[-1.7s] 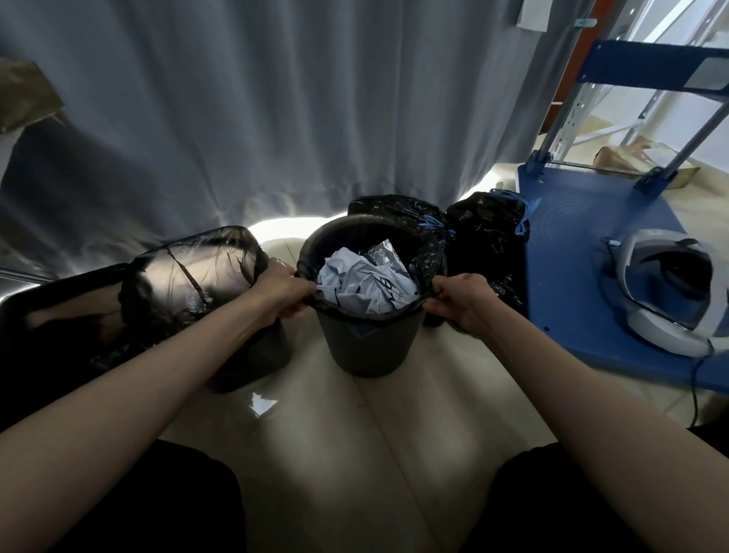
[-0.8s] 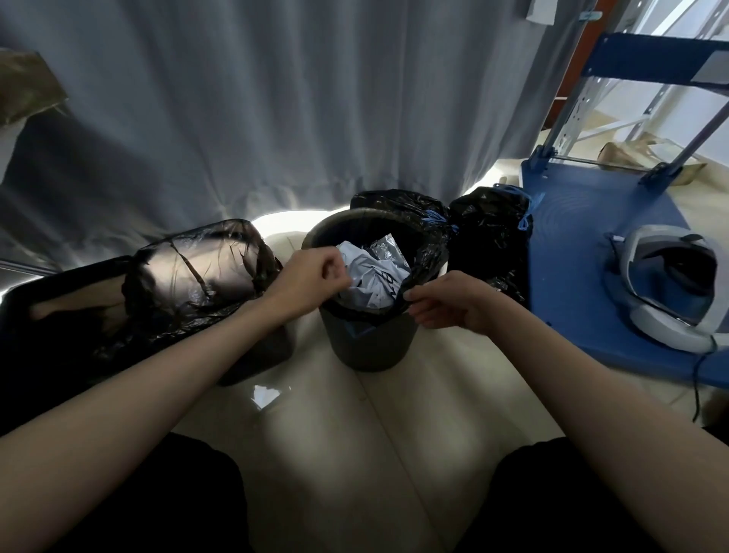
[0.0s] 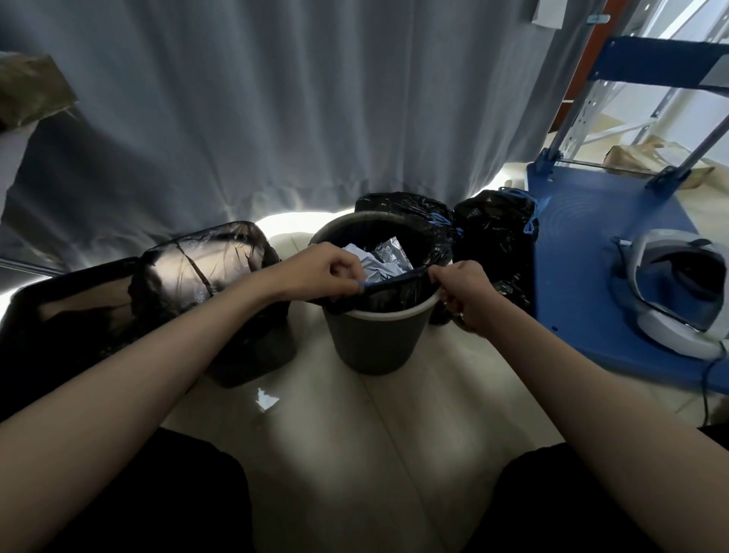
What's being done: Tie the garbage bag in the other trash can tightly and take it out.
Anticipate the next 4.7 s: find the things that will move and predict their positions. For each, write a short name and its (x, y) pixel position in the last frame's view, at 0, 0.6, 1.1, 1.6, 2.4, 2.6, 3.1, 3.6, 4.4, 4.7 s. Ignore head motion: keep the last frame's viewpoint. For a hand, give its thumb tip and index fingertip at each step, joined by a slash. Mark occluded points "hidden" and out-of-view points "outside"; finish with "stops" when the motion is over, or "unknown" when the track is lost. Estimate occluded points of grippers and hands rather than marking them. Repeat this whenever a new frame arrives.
black garbage bag with blue drawstring: (380, 271) (369, 267) (369, 265) (372, 264) (374, 261) (374, 258) (371, 260) (371, 259) (373, 253) (373, 253)
left hand: (364, 285)/(360, 289) (298, 267)/(306, 274) (298, 250)/(297, 258) (302, 239)/(300, 245) (313, 219)/(311, 229) (309, 210)/(307, 212) (314, 228)/(304, 215) (290, 203)/(289, 196) (303, 231)/(296, 221) (315, 228)/(288, 231)
right hand: (427, 275)/(441, 279) (441, 222)/(446, 239) (440, 220)/(429, 223) (417, 209)/(413, 221) (419, 210)/(416, 216) (426, 206)/(423, 203) (438, 219)/(440, 214) (453, 221)/(445, 215) (465, 233)/(463, 229) (448, 237)/(472, 244)

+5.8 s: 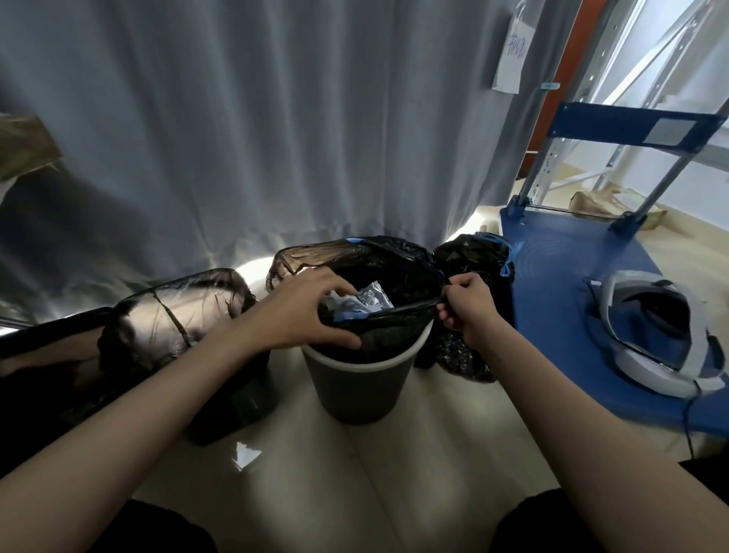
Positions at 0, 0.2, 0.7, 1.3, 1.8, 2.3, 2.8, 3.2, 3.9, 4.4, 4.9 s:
black garbage bag with blue drawstring: (362, 306) (364, 307) (362, 308) (353, 314) (366, 316) (373, 317) (369, 310) (365, 312) stops
left hand: (360, 339)/(355, 299) (356, 318)/(348, 316) (355, 276)/(359, 275) (366, 231)/(364, 236) (379, 316)/(377, 308) (366, 337)/(360, 334) (365, 249)/(356, 236) (365, 253)/(366, 250) (363, 256)/(354, 247) (357, 264)/(355, 257) (357, 268)/(350, 259)
right hand: (450, 297)/(449, 284) (442, 287)/(449, 282) (435, 291)/(437, 293) (358, 281)/(351, 279) (423, 227)/(409, 245) (453, 247)/(451, 262) (432, 276)/(433, 280) (389, 255)/(382, 247) (374, 235)/(371, 237) (366, 250)/(363, 253) (374, 223)/(370, 227)

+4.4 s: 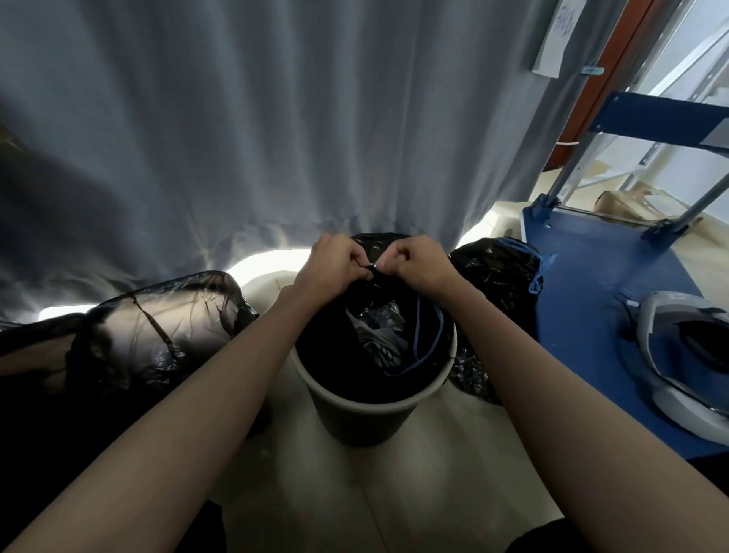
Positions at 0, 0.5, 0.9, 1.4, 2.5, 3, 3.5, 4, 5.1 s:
left hand: (370, 278)/(368, 271) (370, 284)/(363, 273) (391, 242)/(387, 239) (366, 218)/(364, 222) (383, 178)/(387, 178) (376, 269)/(364, 256) (370, 304)/(355, 294) (360, 300)/(346, 291) (366, 264)/(368, 249)
right hand: (382, 264)/(379, 268) (395, 235)/(389, 239) (390, 253)/(396, 246) (390, 282)/(397, 278) (389, 262)/(387, 246) (375, 247)/(378, 250) (388, 236)/(387, 247) (370, 217)/(384, 235) (426, 336)/(383, 319)

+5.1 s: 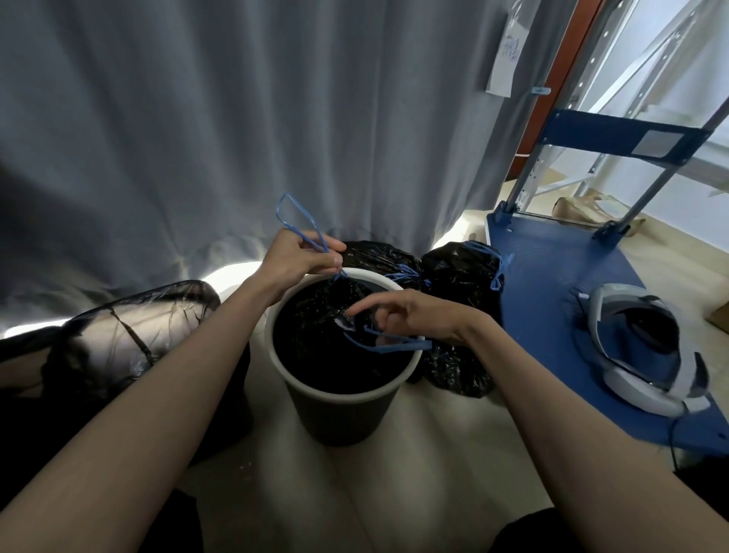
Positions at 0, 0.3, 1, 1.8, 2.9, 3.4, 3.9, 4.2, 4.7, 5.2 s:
left hand: (337, 265)/(339, 252) (327, 262)/(328, 250) (305, 263)/(305, 250) (352, 262)/(356, 256) (356, 280)/(341, 274) (363, 271)/(349, 273) (373, 285)/(348, 278) (373, 285)/(349, 279) (346, 252)/(323, 248) (341, 247)/(320, 245)
right hand: (395, 329)/(354, 315) (378, 339)/(348, 339) (383, 264)/(381, 269) (379, 262)/(375, 268) (356, 245)/(351, 260) (376, 266)/(375, 277) (367, 275)/(372, 288) (363, 267)/(361, 279) (347, 270)/(351, 276) (355, 265)/(354, 268)

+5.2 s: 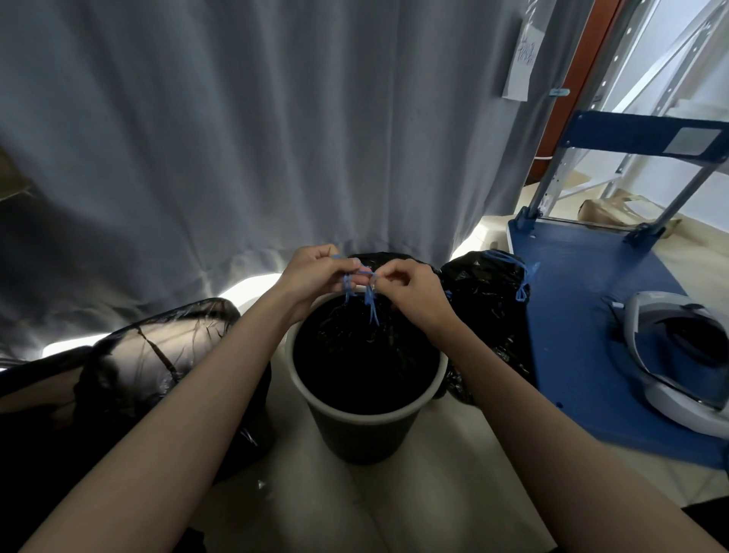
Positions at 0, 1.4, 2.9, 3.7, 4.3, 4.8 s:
black garbage bag with blue drawstring: (364, 348) (364, 354) (365, 366) (361, 352) (364, 356) (366, 359)
left hand: (359, 264)/(338, 263) (318, 275)/(307, 305) (358, 316)/(354, 319) (350, 295)/(344, 291) (370, 290)/(366, 296) (376, 313)/(380, 300)
right hand: (375, 281)/(373, 284) (405, 300)/(406, 302) (382, 347)/(384, 359) (386, 261)/(360, 290) (367, 300)/(362, 305) (384, 295)/(374, 299)

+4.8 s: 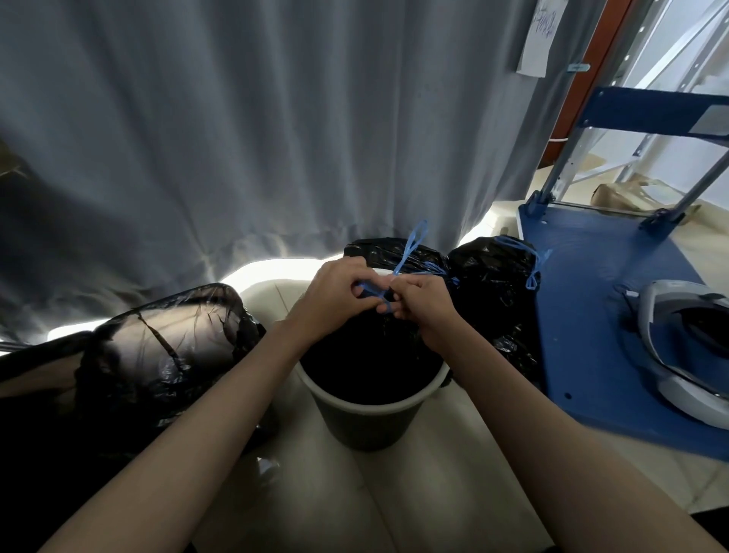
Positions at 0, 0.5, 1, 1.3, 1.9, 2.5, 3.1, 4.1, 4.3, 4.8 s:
black garbage bag with blue drawstring: (370, 348) (369, 345) (367, 347) (366, 346) (368, 344) (366, 345) (367, 350) (407, 156) (430, 160) (450, 187)
white trash can rim ring: (372, 409) (372, 409) (372, 409) (372, 409) (372, 409) (372, 409) (372, 409) (411, 241) (435, 222) (455, 229)
left hand: (382, 300)/(386, 287) (375, 294)/(377, 296) (361, 294)/(364, 300) (365, 291)/(361, 298) (348, 289)/(347, 290) (333, 309)/(326, 284) (346, 307)/(363, 295) (414, 21)/(431, 28) (439, 47)/(450, 54) (445, 140)/(454, 138)
right hand: (390, 282)/(379, 286) (381, 284)/(388, 255) (359, 308)/(372, 301) (363, 296)/(370, 299) (396, 312)/(385, 315) (378, 343)/(380, 309) (376, 310)/(368, 309) (446, 20)/(438, 9) (471, 58)/(462, 44) (470, 142)/(465, 134)

